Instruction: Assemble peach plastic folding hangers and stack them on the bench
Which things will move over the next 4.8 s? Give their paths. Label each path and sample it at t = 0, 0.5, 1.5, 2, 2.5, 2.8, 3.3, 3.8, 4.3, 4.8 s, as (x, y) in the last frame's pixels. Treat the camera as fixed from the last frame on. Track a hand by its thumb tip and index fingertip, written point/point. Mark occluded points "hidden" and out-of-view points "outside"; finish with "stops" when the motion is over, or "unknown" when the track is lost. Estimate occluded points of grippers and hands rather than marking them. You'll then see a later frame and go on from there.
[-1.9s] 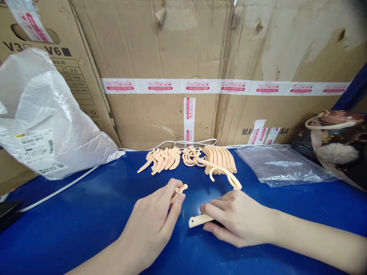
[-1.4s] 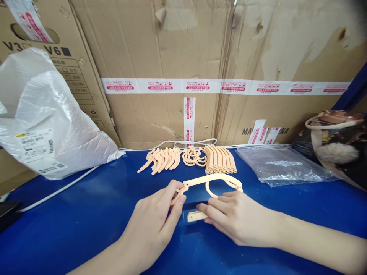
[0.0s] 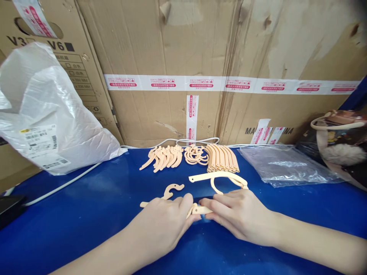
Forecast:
peach folding hanger: (221, 185) (220, 188) (219, 189) (213, 194) (213, 193) (212, 192) (221, 191) (222, 191) (219, 193) (217, 191)
small peach hanger clip: (190, 210) hidden hidden hidden hidden hidden (183, 190) (195, 194) (207, 192) (204, 196)
left hand: (193, 212)/(186, 217) (193, 215)/(186, 216) (196, 228)/(193, 228) (191, 219)/(185, 223) (193, 223)/(202, 208) (191, 222)/(195, 210) (186, 237)/(200, 232) (181, 221)/(198, 217) (187, 227)/(209, 215) (184, 226)/(210, 226)
right hand: (209, 215)/(202, 207) (209, 216)/(207, 216) (211, 230)/(203, 215) (219, 186)/(216, 191) (220, 182)/(213, 185) (219, 184)/(212, 185) (222, 178)/(212, 178) (223, 175)/(213, 175) (220, 179)/(210, 177) (216, 186)/(208, 184)

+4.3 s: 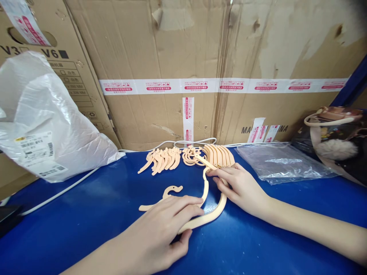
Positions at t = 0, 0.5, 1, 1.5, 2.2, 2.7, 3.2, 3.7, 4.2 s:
peach folding hanger: (217, 192) (214, 191) (211, 213) (211, 230) (208, 229) (181, 210) (192, 218) (181, 202) (181, 201)
small peach hanger clip: (205, 192) (202, 197) (200, 201) (197, 206) (202, 212) (189, 189) hidden hidden hidden
small peach hanger clip: (163, 198) (163, 198) (163, 198) (163, 198) (210, 165) (223, 158) (234, 184) (244, 198) (224, 193)
left hand: (185, 228)/(207, 216) (183, 228)/(209, 226) (196, 228)/(210, 224) (193, 229)/(205, 243) (198, 224)/(196, 215) (176, 189)/(181, 193) (198, 230)/(199, 226) (205, 214)/(204, 216) (205, 213)/(206, 211)
right hand: (217, 179)/(208, 178) (214, 186)/(206, 184) (212, 205)/(202, 202) (183, 191)/(179, 186) (224, 159)/(222, 166) (234, 159)/(228, 161) (234, 162)/(227, 152) (220, 195)/(213, 183) (219, 195)/(211, 191)

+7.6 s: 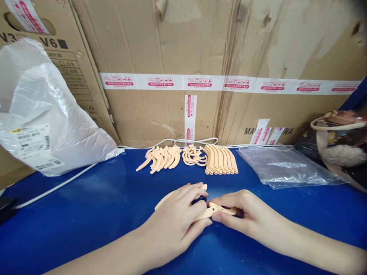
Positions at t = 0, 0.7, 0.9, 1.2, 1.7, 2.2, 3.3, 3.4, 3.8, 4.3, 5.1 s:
peach folding hanger: (182, 202) (183, 203) (182, 205) (183, 205) (188, 219) (186, 219) (199, 222) (199, 222) (206, 228) (204, 202) (205, 202)
small peach hanger clip: (225, 210) (226, 213) (227, 216) (228, 218) (235, 212) (214, 201) (215, 204) (215, 204) (200, 199) hidden hidden
left hand: (209, 221)/(214, 211) (209, 221)/(214, 211) (210, 222)/(213, 211) (210, 227)/(213, 217) (181, 205)/(195, 207) (182, 189)/(187, 191) (178, 195)/(194, 196) (177, 197)/(193, 198) (180, 224)/(196, 206) (192, 223)/(201, 186) (193, 222)/(199, 182)
right hand: (214, 215)/(223, 228) (219, 215)/(206, 200) (219, 217)/(207, 201) (221, 223)/(215, 212) (231, 219)/(231, 224) (232, 215)/(218, 228) (225, 220)/(216, 219) (222, 231)/(213, 219) (220, 236)/(205, 213) (219, 198)/(222, 203) (221, 197)/(226, 209)

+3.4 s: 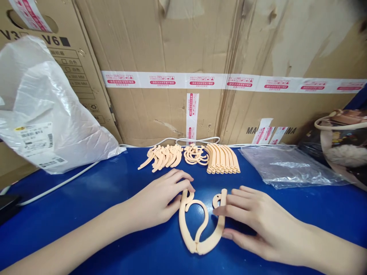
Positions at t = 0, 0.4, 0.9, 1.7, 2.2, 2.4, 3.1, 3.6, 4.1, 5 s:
peach folding hanger: (201, 220) (208, 226) (206, 199) (207, 200) (167, 191) (167, 190) (163, 189) (161, 186) (156, 186) (156, 186)
small peach hanger clip: (217, 202) (201, 197) hidden hidden hidden hidden hidden hidden hidden hidden
pair of long peach hanger arms: hidden hidden hidden hidden hidden (235, 158) (235, 158) (235, 158) (235, 158) (240, 150)
left hand: (179, 195)/(195, 196) (182, 222)/(198, 204) (194, 221)/(203, 184) (195, 220)/(201, 180) (161, 208)/(168, 177) (156, 208)/(165, 177) (145, 201)/(154, 176) (143, 199)/(153, 175) (143, 196)/(153, 175) (196, 212)/(202, 184)
right hand: (224, 229)/(215, 217) (223, 234)/(207, 211) (221, 196)/(224, 201) (224, 196)/(228, 207) (224, 210)/(213, 202) (225, 210)/(213, 203) (225, 211)/(212, 204) (225, 210)/(212, 203) (234, 153)/(235, 152) (236, 150)/(233, 147)

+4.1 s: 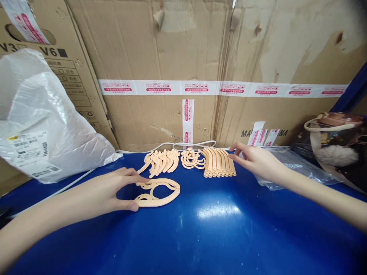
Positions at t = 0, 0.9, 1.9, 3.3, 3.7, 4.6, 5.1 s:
pair of long peach hanger arms: (231, 162) (235, 154) (220, 216) (223, 229) (222, 230) (223, 233) (223, 233)
peach hanger hook: hidden hidden hidden hidden (191, 156) (219, 197) (225, 199)
left hand: (140, 204)/(150, 182) (192, 218)/(197, 189) (201, 219)/(209, 212) (202, 235)/(196, 225) (200, 230)/(193, 228) (207, 237)/(194, 226) (151, 160)/(139, 166)
right hand: (229, 157)/(230, 156) (231, 154)/(229, 151) (223, 223)/(218, 210) (210, 171)/(213, 174) (189, 158)/(191, 157) (227, 212)/(232, 214) (231, 218)/(240, 215)

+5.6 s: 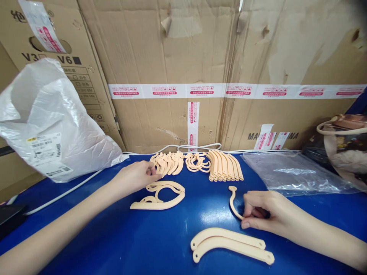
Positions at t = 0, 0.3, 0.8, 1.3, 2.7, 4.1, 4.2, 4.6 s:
peach hanger hook: (233, 205) (233, 205) (233, 204) (233, 205) (234, 205) (239, 212) stops
pair of small peach hanger clips: (154, 168) (155, 168) (167, 159) (173, 163) (182, 165) (207, 201) stops
left hand: (162, 175)/(151, 179) (161, 175)/(152, 180) (169, 166)/(161, 173) (178, 168)/(167, 174) (183, 172)/(173, 184) (190, 205)/(196, 199) (179, 204)/(188, 193) (149, 202)/(159, 186)
right hand: (239, 224)/(250, 223) (239, 224)/(250, 223) (240, 224)/(252, 223) (240, 224)/(253, 223) (241, 223)/(254, 222) (228, 194)/(218, 190) (236, 193)/(224, 191) (241, 195)/(230, 193)

